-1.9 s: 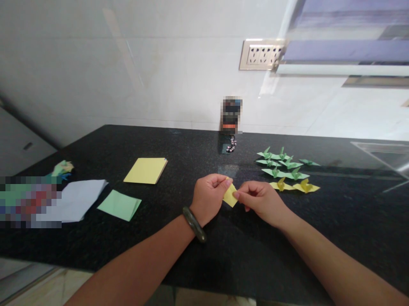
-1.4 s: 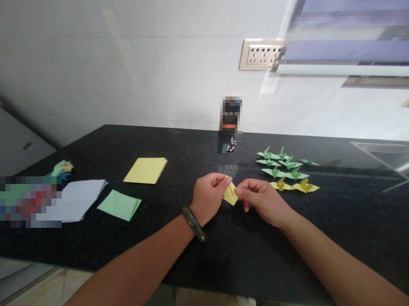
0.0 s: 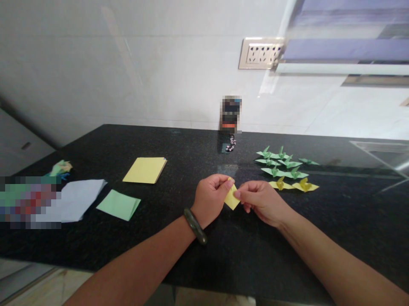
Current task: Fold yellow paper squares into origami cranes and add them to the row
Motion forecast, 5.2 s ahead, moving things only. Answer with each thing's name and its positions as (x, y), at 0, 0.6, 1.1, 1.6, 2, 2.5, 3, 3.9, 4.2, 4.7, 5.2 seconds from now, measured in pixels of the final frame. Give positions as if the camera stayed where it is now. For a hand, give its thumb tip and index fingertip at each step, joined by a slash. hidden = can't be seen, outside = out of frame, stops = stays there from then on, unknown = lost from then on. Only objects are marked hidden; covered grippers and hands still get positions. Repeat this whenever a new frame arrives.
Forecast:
partly folded yellow origami paper: (231, 197) (232, 200) (233, 199) (234, 200) (234, 199) (240, 189) (242, 186) (233, 195) (238, 183) (237, 188) (234, 192)
left hand: (234, 181)/(234, 183) (240, 185)/(233, 189) (236, 185)/(232, 190) (240, 187)/(235, 190) (233, 176)/(237, 191) (236, 185)/(233, 199) (235, 184)/(231, 200) (233, 178)/(233, 186) (236, 178)/(238, 187) (237, 184)/(237, 192) (233, 179)/(232, 185)
right hand: (234, 195)/(240, 199) (233, 196)/(241, 201) (229, 201)/(236, 206) (230, 202)/(242, 211) (232, 202)/(242, 211) (235, 194)/(243, 203) (237, 189)/(244, 198) (231, 196)/(239, 205) (243, 187)/(242, 195) (240, 181)/(239, 185) (233, 189)/(239, 199)

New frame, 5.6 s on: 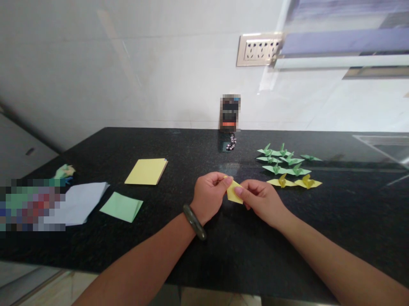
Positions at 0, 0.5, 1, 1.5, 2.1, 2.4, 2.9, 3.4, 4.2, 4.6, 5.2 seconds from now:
partly folded yellow origami paper: (235, 191) (237, 192) (230, 185) (240, 182) (240, 187) (240, 187) (242, 193) (243, 192) (241, 191) (240, 193) (241, 190)
left hand: (234, 178)/(233, 184) (237, 181)/(236, 183) (231, 175)/(228, 185) (246, 191)/(237, 193) (240, 184)/(238, 182) (240, 183)/(237, 181) (242, 187)/(238, 186) (244, 189)/(237, 182) (244, 187)/(242, 189) (243, 187)/(240, 189) (243, 185)/(241, 185)
right hand: (235, 190)/(242, 201) (235, 196)/(240, 205) (246, 180)/(245, 181) (243, 179)/(246, 183) (240, 184)/(241, 182) (242, 185)/(241, 181) (242, 186)/(241, 184) (241, 186)/(242, 185) (243, 184)/(244, 185) (247, 187)/(238, 187) (246, 181)/(241, 182)

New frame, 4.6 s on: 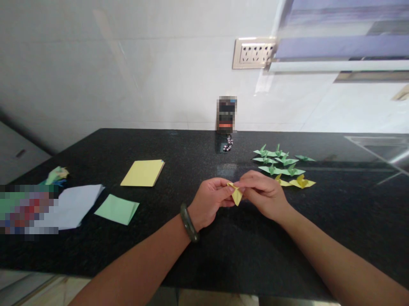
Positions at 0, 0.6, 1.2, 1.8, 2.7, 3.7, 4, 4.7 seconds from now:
partly folded yellow origami paper: (236, 194) (236, 191) (234, 191) (232, 194) (232, 184) (234, 187) (233, 189) (235, 197)
left hand: (239, 187)/(236, 190) (238, 185)/(237, 186) (237, 186)/(235, 189) (235, 184)/(234, 192) (239, 188)/(237, 184) (229, 175)/(235, 187) (237, 185)/(235, 185) (235, 188)/(234, 187)
right hand: (243, 188)/(233, 188) (242, 182)/(237, 183) (235, 188)/(237, 193) (237, 187)/(238, 197) (236, 184)/(237, 190) (237, 185)/(237, 185) (235, 185)/(237, 188) (236, 188)/(234, 187)

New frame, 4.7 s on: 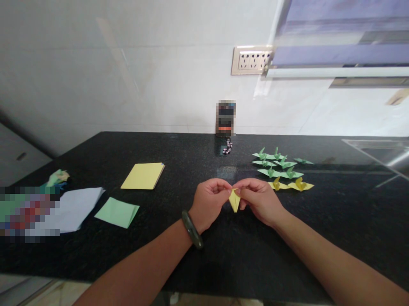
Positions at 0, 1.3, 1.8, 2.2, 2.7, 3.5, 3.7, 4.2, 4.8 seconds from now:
partly folded yellow origami paper: (235, 200) (232, 193) (232, 194) (232, 194) (231, 196) (231, 196) (234, 193) (235, 186) (230, 190)
left hand: (234, 190)/(233, 190) (235, 187)/(236, 187) (233, 184)/(235, 190) (234, 187)/(233, 191) (233, 187)/(232, 192) (232, 185)/(232, 194) (236, 186)/(235, 190) (239, 194)/(236, 195) (229, 180)/(229, 183)
right hand: (235, 190)/(233, 190) (235, 190)/(234, 189) (234, 191)/(232, 190) (232, 191)/(232, 188) (233, 189)/(235, 196) (236, 187)/(238, 200) (238, 183)/(240, 197) (235, 189)/(235, 176) (231, 192)/(232, 192)

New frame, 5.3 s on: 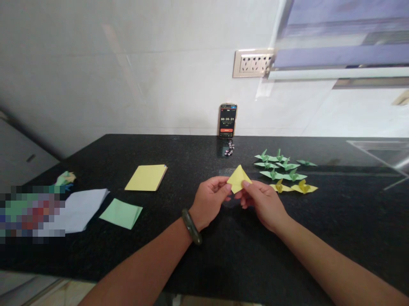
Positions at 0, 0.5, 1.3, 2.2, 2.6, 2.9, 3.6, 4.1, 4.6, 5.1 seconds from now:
partly folded yellow origami paper: (239, 180) (233, 183) (235, 186) (236, 187) (238, 192) (233, 197) (237, 181) (242, 220) (241, 206) (234, 182)
left hand: (235, 187)/(235, 182) (236, 187)/(237, 180) (230, 178)/(238, 186) (229, 179)/(238, 187) (231, 184)/(240, 192) (226, 189)/(238, 198) (224, 177)/(238, 182) (230, 211)/(246, 214) (240, 200)/(247, 203) (237, 177)/(238, 181)
right hand: (242, 182)/(238, 195) (240, 185)/(240, 190) (243, 185)/(241, 192) (243, 185)/(240, 191) (245, 191)/(247, 188) (244, 203)/(237, 202) (243, 191)/(231, 187) (251, 227)/(233, 226) (243, 205)/(240, 198) (237, 173)/(237, 163)

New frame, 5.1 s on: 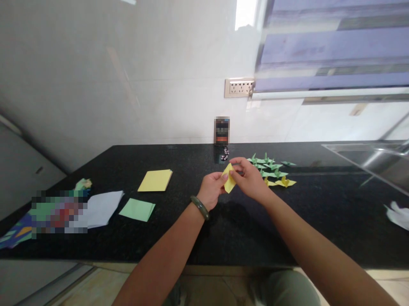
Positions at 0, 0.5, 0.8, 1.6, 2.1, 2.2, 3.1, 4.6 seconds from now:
partly folded yellow origami paper: (229, 178) (226, 174) (226, 174) (223, 173) (226, 176) (226, 176) (228, 180) (218, 174)
left hand: (230, 173)/(232, 177) (226, 171)/(228, 172) (223, 172)/(225, 170) (221, 170)/(225, 172) (226, 172)/(229, 175) (227, 172)/(229, 176) (231, 177)/(233, 180) (222, 174)/(220, 173)
right hand: (231, 170)/(230, 163) (233, 170)/(224, 169) (227, 174)/(225, 176) (230, 170)/(229, 174) (228, 171)/(223, 174) (228, 171)/(223, 175) (230, 174)/(226, 178) (224, 178)/(227, 180)

